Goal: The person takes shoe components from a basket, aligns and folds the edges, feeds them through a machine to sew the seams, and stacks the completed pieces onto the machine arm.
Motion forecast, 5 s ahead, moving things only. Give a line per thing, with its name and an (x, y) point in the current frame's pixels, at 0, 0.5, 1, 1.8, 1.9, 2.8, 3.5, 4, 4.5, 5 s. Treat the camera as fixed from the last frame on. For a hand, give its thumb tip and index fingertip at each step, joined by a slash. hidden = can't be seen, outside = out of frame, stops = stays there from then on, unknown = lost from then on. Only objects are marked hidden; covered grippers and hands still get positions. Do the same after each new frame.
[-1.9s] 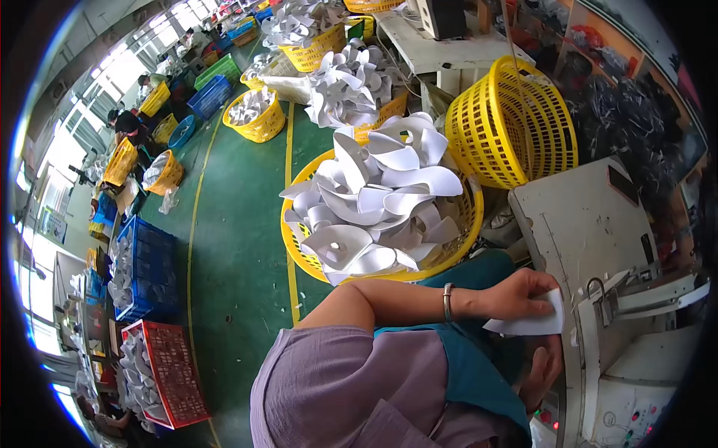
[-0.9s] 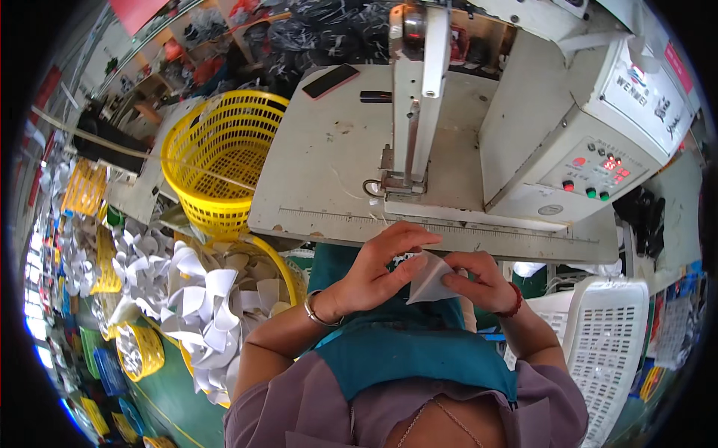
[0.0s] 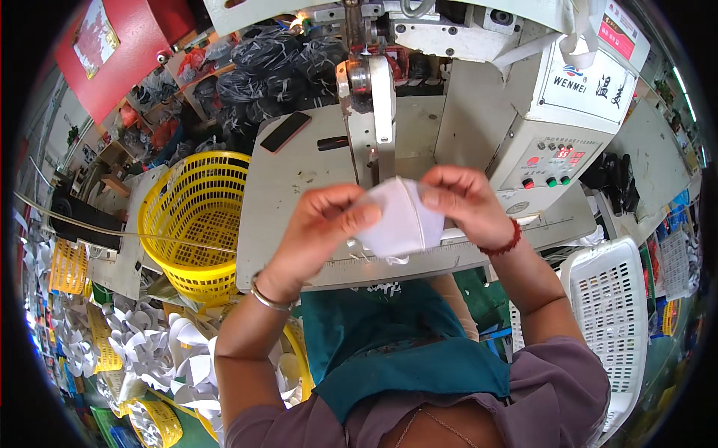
white stitched shoe piece: (399, 218) (366, 116) (364, 112) (385, 205) (399, 207) (267, 328) (361, 186) (365, 126) stops
left hand: (378, 214)/(379, 218) (323, 73)/(337, 82) (317, 65)/(334, 73) (387, 260)/(387, 235) (375, 253)/(383, 226) (250, 315)/(259, 319) (314, 151)/(326, 161) (329, 82)/(337, 94) (327, 76)/(336, 82) (323, 66)/(336, 75)
right hand: (427, 197)/(418, 197) (406, 76)/(399, 82) (407, 61)/(394, 63) (409, 188)/(409, 191) (417, 214)/(422, 214) (272, 300)/(272, 293) (408, 139)/(402, 152) (411, 79)/(403, 94) (414, 68)/(404, 69) (416, 60)/(404, 58)

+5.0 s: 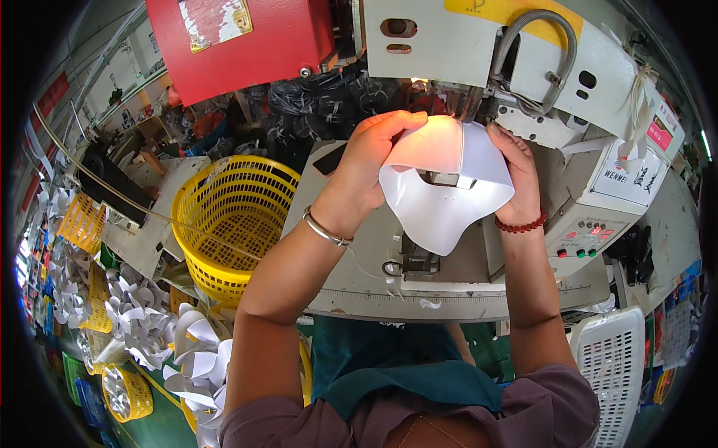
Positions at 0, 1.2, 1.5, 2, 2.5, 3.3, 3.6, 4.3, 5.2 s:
white stitched shoe piece: (447, 179) (446, 203) (444, 210) (446, 210) (434, 208) (430, 212) (433, 221) (433, 220) (442, 178)
left hand: (417, 116)/(427, 128) (411, 119)/(422, 135) (409, 128)/(415, 141) (401, 180)/(412, 188) (399, 196)/(404, 211) (412, 224)/(390, 225) (404, 208)/(391, 215) (394, 242)/(387, 246) (399, 184)/(403, 189)
right hand: (495, 129)/(487, 126) (487, 139)/(466, 127) (474, 157)/(447, 136) (511, 225)/(515, 197) (491, 247)/(498, 240) (448, 240)/(459, 227) (448, 244)/(458, 234) (459, 232)/(466, 224) (475, 180)/(477, 172)

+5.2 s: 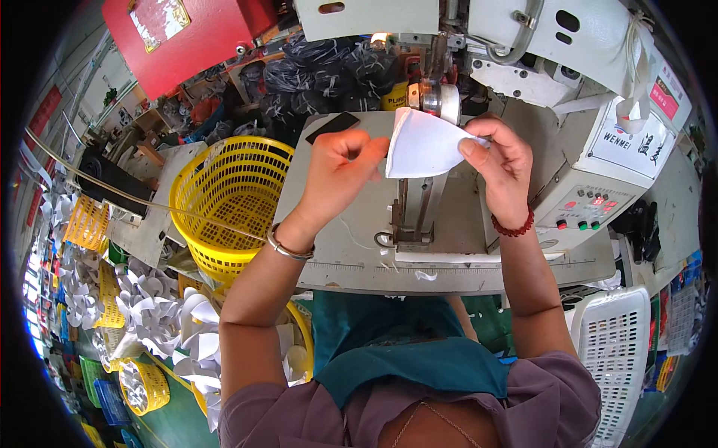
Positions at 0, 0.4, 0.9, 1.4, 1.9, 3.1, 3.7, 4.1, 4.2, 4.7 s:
white stitched shoe piece: (426, 143) (432, 127) (431, 111) (428, 100) (429, 101) (371, 119) (368, 216) (358, 234) (357, 231) (356, 237)
left hand: (383, 151)/(388, 156) (401, 109)/(404, 107) (394, 81)/(396, 90) (389, 69)/(398, 79) (387, 69)/(400, 81) (335, 120)/(344, 117) (342, 236)/(346, 225) (352, 258)/(353, 248) stops
right hand: (461, 144)/(464, 136) (477, 120)/(472, 114) (484, 96)/(478, 96) (485, 92)/(475, 85) (484, 94)/(474, 86) (464, 183)/(463, 169) (393, 243)/(384, 236) (385, 248)/(378, 252) (388, 245)/(377, 249) (382, 242)/(376, 249)

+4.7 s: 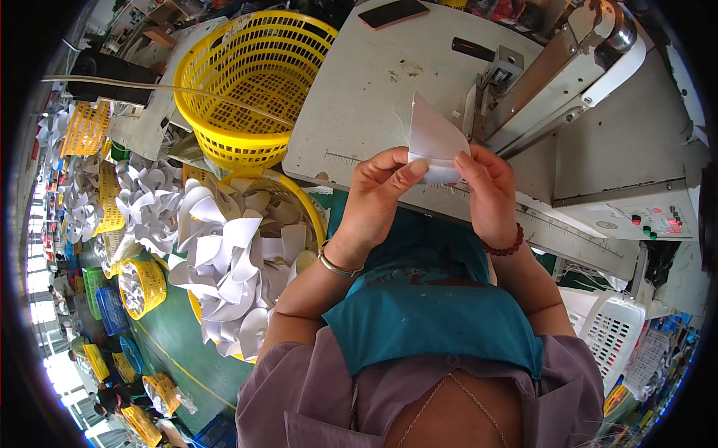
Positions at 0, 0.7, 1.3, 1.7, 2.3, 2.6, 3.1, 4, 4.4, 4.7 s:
white stitched shoe piece: (435, 142) (400, 106) (371, 42) (366, 48) stops
tangled bunch of white shoe pieces: (227, 269) (227, 269) (227, 269) (227, 269) (227, 269) (228, 263) (232, 262) (241, 275) (240, 271) (238, 262)
left hand: (417, 165)/(427, 160) (408, 112)/(415, 107) (394, 64)/(393, 58) (387, 128)/(386, 99) (258, 244)/(235, 226) (223, 224)/(204, 217) (216, 237)/(215, 232) (310, 304)/(311, 297) (299, 291)/(301, 284) (291, 273)/(292, 268)
right hand: (462, 157)/(448, 163) (447, 195)/(442, 189) (424, 222)/(419, 214) (424, 224)/(420, 216) (425, 219)/(420, 214) (427, 222)/(421, 216) (426, 221)/(422, 217) (317, 220)/(295, 195) (339, 225)/(327, 213) (352, 231)/(343, 224)

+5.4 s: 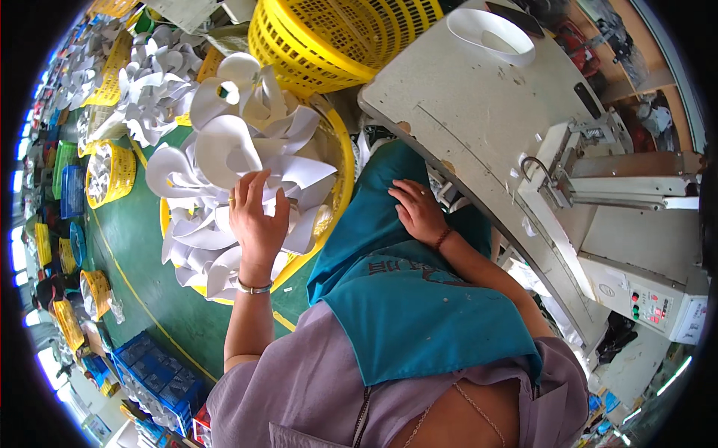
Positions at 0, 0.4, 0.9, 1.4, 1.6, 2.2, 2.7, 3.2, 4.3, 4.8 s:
white stitched shoe piece: (305, 171) (305, 171) (283, 176) (300, 213) (385, 185) (509, 208) (685, 221) (686, 190) (671, 181) (649, 184)
tangled bunch of white shoe pieces: (238, 168) (228, 178) (227, 171) (235, 174) (238, 179) (376, 192) stops
left hand: (279, 193)/(270, 172) (259, 165)/(244, 138) (245, 184)/(236, 168) (243, 157)/(238, 151) (240, 160)/(232, 153) (490, 175)/(497, 161) (699, 182)/(690, 187) unknown
right hand: (401, 207)/(394, 193) (388, 201)/(379, 189) (307, 186)/(310, 172) (358, 251)/(357, 243) (423, 253)/(421, 239) (514, 257)/(503, 242) (682, 247)/(678, 229) (694, 209)/(691, 201) (693, 190)/(687, 199) (688, 177)/(680, 176)

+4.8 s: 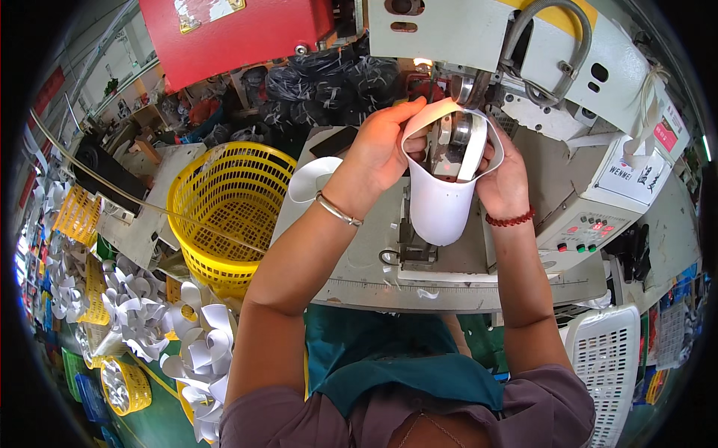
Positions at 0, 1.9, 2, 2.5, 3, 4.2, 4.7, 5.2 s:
white stitched shoe piece: (445, 188) (426, 226) (422, 237) (411, 250) stops
white curved shoe piece: hidden hidden hidden hidden hidden (304, 348) (296, 356) (312, 328)
tangled bunch of white shoe pieces: (202, 353) (202, 353) (202, 353) (202, 353) (186, 354) (202, 370) (195, 366) (224, 355)
left hand: (420, 99)/(426, 111) (404, 215)/(406, 221) (398, 211)/(401, 207) (379, 239)/(378, 226) (216, 320)/(199, 309) (280, 370)/(268, 349) (280, 384)/(260, 362) (271, 388)/(271, 378)
right hand: (494, 119)/(485, 131) (480, 245)/(479, 231) (454, 287)/(455, 267) (437, 316)/(433, 305) (340, 330)/(326, 330) (309, 348)/(314, 356) (298, 355)/(296, 354) (314, 317)/(320, 327)

